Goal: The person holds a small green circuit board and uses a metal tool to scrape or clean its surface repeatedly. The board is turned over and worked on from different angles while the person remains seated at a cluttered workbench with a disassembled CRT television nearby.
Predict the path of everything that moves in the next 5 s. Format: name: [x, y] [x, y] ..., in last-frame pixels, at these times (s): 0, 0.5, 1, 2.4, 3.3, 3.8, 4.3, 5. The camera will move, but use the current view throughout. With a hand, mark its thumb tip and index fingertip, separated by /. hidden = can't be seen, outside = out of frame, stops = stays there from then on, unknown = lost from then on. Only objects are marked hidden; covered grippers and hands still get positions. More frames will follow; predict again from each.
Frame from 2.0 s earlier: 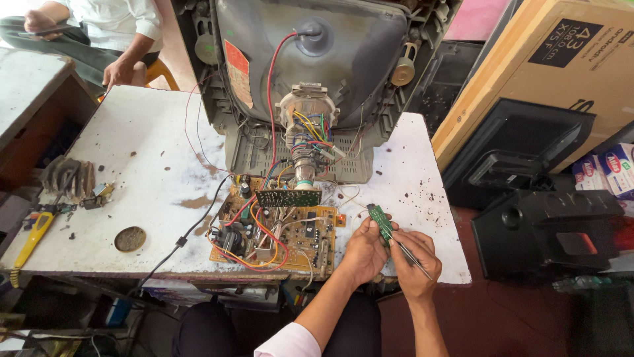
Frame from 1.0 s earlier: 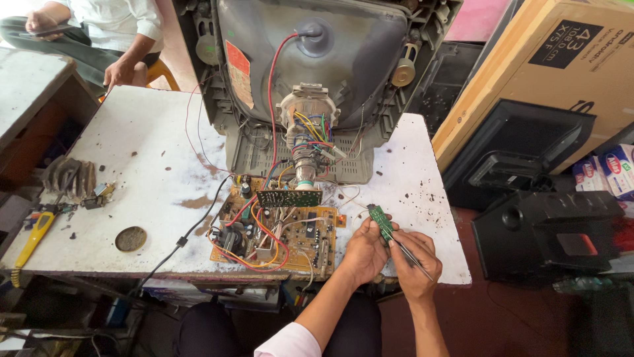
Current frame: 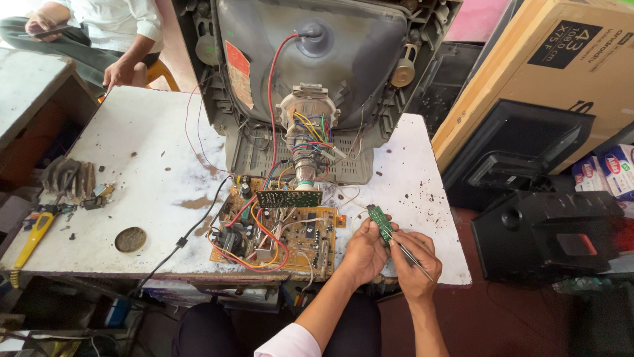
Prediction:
metal tweezers: [412, 259] [412, 260] [412, 260] [449, 260] [422, 259] [427, 266] [421, 269] [419, 274]
right hand: [392, 244]/[395, 233] [392, 243]/[395, 233] [391, 242]/[394, 233] [434, 244]/[434, 235] [407, 249]/[409, 241] [411, 251]/[413, 246] [407, 256]/[410, 248] [404, 256]/[407, 250]

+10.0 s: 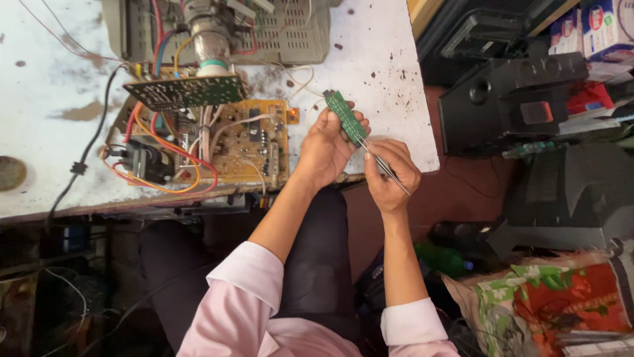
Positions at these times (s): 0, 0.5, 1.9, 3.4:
small green circuit board: [346, 118] [344, 116] [343, 119] [371, 108]
metal tweezers: [385, 169] [383, 167] [390, 164] [395, 221]
left hand: [332, 112]/[348, 107] [330, 109]/[344, 104] [330, 110]/[346, 105] [340, 248]/[330, 260]
right hand: [368, 152]/[371, 144] [367, 150]/[370, 142] [374, 152]/[375, 142] [380, 225]/[370, 227]

